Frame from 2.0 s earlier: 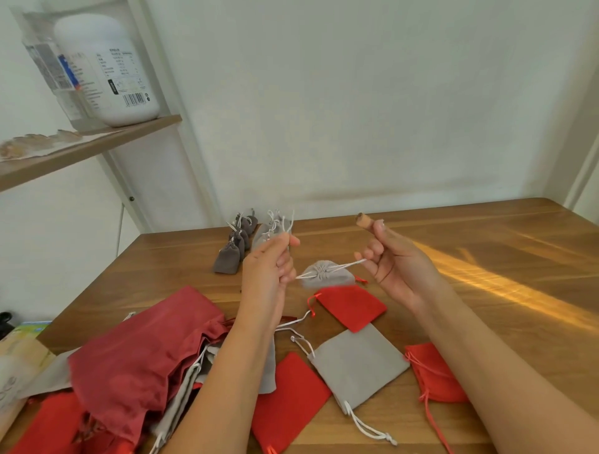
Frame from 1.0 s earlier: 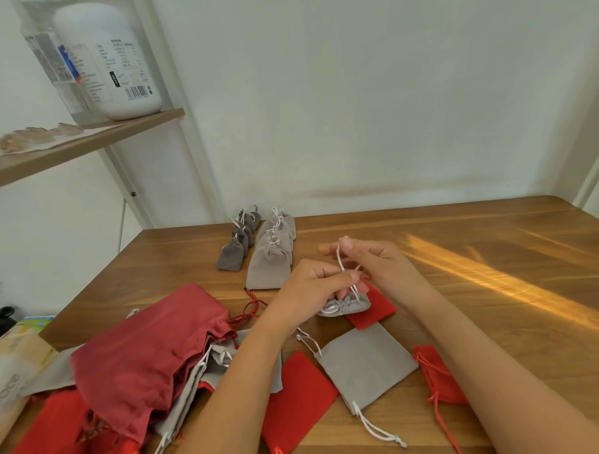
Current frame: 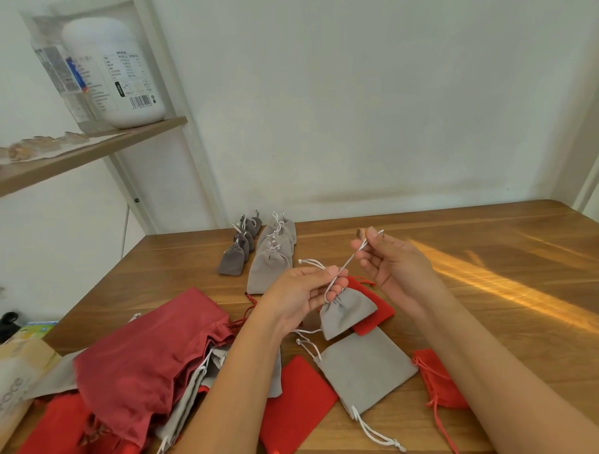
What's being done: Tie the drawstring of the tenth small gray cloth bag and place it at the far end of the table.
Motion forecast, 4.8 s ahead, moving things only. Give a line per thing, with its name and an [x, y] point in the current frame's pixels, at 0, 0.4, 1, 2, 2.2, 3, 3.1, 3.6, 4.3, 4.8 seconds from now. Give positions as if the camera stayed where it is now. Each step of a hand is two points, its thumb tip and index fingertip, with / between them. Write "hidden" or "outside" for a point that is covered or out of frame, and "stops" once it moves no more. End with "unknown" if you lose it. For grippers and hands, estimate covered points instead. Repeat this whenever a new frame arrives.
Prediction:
small gray drawstring bag: [346, 313] [349, 296] [345, 300] [341, 301] [334, 309] [320, 273] [307, 266] [310, 309] [328, 307] [323, 302]
left hand: [338, 270]/[348, 274] [340, 275]/[349, 269] [336, 270]/[341, 268] [332, 253]/[335, 247] [334, 255]/[338, 252] [289, 241]/[294, 252] [280, 235]/[288, 249] [326, 262]/[321, 277] [327, 259]/[330, 279] [327, 268]/[328, 275]
right hand: [367, 230]/[359, 233] [369, 230]/[358, 237] [339, 278]/[358, 268] [336, 265]/[323, 253] [332, 269]/[324, 253] [366, 248]/[360, 249] [355, 260]/[349, 260] [337, 266]/[327, 259] [327, 270]/[330, 234] [333, 269]/[329, 270]

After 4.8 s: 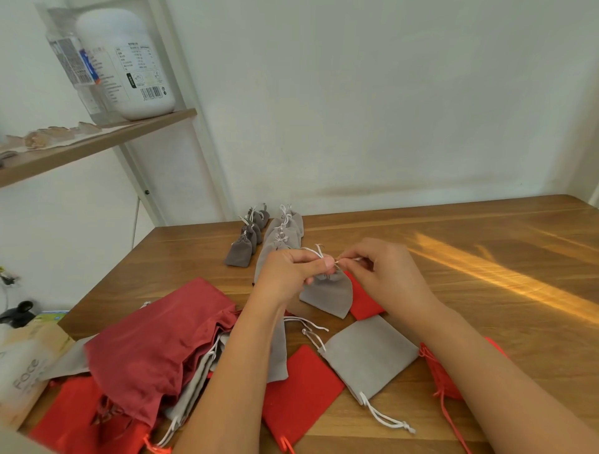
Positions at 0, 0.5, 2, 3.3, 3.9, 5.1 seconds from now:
small gray drawstring bag: [329, 293] [333, 295] [331, 285] [340, 295] [336, 285] [339, 277]
left hand: [335, 259]/[335, 266] [338, 258]/[336, 262] [330, 246]/[333, 243] [341, 257]/[332, 251] [343, 251]/[349, 244] [332, 262]/[330, 263]
right hand: [340, 260]/[336, 261] [328, 269]/[338, 264] [331, 258]/[328, 243] [345, 256]/[338, 260] [347, 248]/[351, 253] [358, 248]/[355, 236]

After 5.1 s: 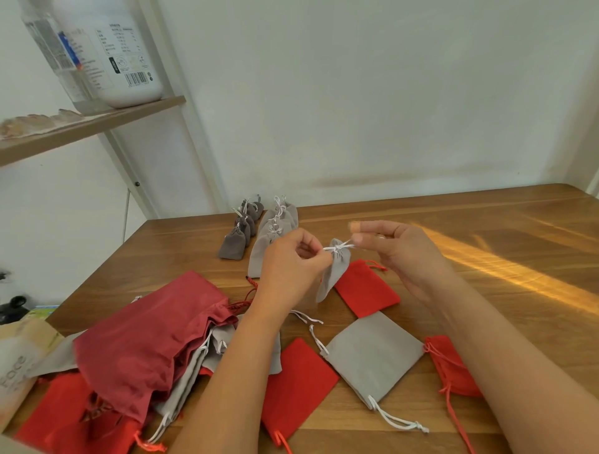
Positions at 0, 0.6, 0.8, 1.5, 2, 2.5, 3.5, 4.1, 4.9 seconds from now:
small gray drawstring bag: [333, 269] [333, 278] [334, 278] [366, 262] [372, 270] [317, 270] [343, 282] [320, 263] [311, 285]
left hand: [326, 254]/[324, 255] [332, 246]/[329, 239] [342, 242]/[333, 243] [353, 255]/[356, 259] [361, 258]/[363, 261] [329, 227]/[341, 232] [354, 247]/[356, 241] [321, 226]/[327, 230] [337, 253]/[341, 262]
right hand: [353, 239]/[349, 227] [341, 242]/[339, 242] [340, 239]/[339, 244] [364, 221]/[365, 228] [367, 221]/[367, 231] [340, 243]/[337, 243] [344, 234]/[337, 229] [337, 237]/[335, 229] [339, 241]/[335, 243]

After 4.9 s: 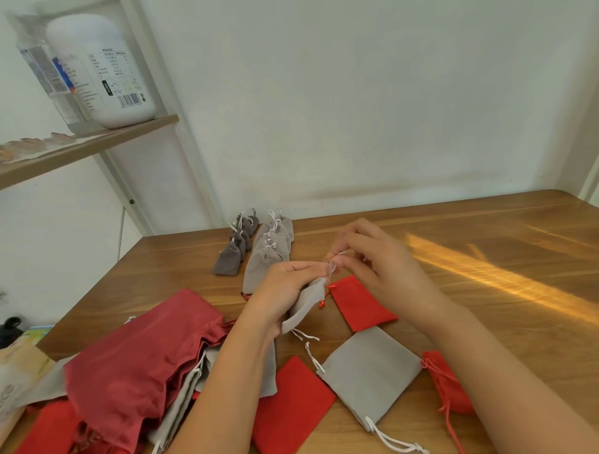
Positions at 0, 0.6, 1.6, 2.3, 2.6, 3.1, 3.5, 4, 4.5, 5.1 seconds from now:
small gray drawstring bag: [306, 302] [315, 313] [310, 306] [323, 309] [327, 317] [321, 309] [321, 293] [312, 256] [310, 267] [314, 266]
left hand: [331, 269]/[335, 278] [338, 267]/[343, 285] [327, 263]/[331, 263] [321, 258]/[318, 239] [340, 275]/[331, 234] [332, 269]/[313, 248] [332, 266]/[328, 263] [320, 244]/[317, 249] [323, 251]/[324, 247] [323, 251]/[327, 248]
right hand: [333, 257]/[328, 259] [331, 257]/[330, 237] [325, 267]/[317, 246] [326, 267]/[319, 262] [331, 265]/[332, 275] [328, 260]/[330, 269] [337, 258]/[333, 266] [341, 241]/[338, 247] [334, 249]/[326, 255] [334, 249]/[329, 257]

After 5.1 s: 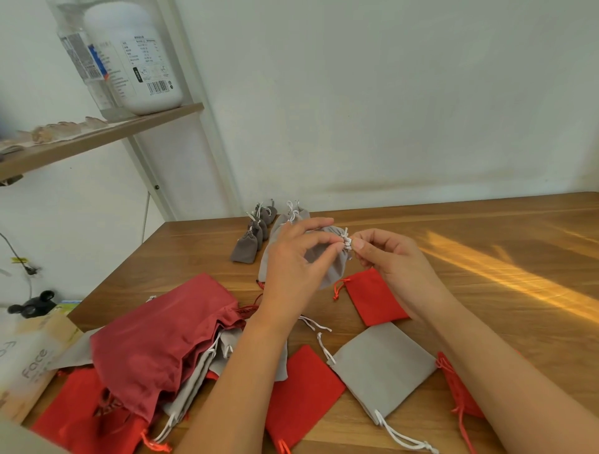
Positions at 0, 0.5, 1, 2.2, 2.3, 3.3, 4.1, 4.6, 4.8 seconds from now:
small gray drawstring bag: [329, 257] [329, 265] [336, 262] [341, 275] [346, 273] [364, 277] [344, 280] [335, 276] [301, 279]
small gray drawstring bag: [281, 361] [281, 361] [281, 361] [281, 361] [281, 361] [281, 361] [281, 361] [223, 363] [207, 376]
left hand: [340, 243]/[344, 240] [343, 252]/[344, 249] [347, 249]/[347, 245] [337, 250]/[337, 257] [338, 250]/[339, 258] [349, 245]/[355, 239] [307, 252]/[310, 249] [263, 311]/[250, 318] [269, 335]/[248, 334]
right hand: [351, 241]/[345, 249] [353, 245]/[349, 258] [356, 242]/[349, 256] [355, 242]/[355, 245] [363, 238]/[360, 241] [372, 226]/[366, 229] [343, 266]/[337, 256] [341, 248]/[329, 252] [306, 260]/[305, 260]

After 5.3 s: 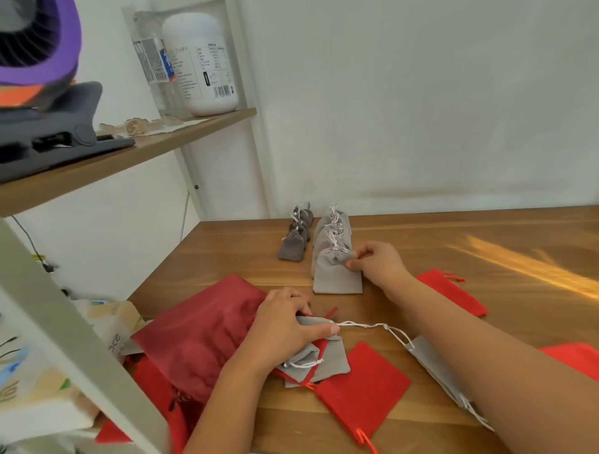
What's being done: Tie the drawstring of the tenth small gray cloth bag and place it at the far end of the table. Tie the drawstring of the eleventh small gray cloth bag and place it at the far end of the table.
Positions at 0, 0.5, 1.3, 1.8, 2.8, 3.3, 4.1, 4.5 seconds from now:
small gray drawstring bag: [337, 272] [336, 278] [341, 269] [345, 262] stops
small gray drawstring bag: [327, 349] [328, 350] [372, 310] [483, 272] [493, 231] [475, 215] [489, 200] [476, 204]
left hand: [339, 328]/[314, 324] [304, 296]/[301, 316] [314, 300]/[307, 324] [328, 314]/[325, 314] [382, 222]/[384, 231] [375, 223]/[397, 256] [377, 227]/[378, 227] [384, 237]/[389, 233]
right hand: [343, 266]/[351, 261] [333, 271]/[352, 260] [358, 278]/[362, 267] [431, 253]/[454, 237] [448, 208]/[451, 191] [435, 214]/[437, 194] [451, 223]/[431, 223] [462, 214]/[436, 211]

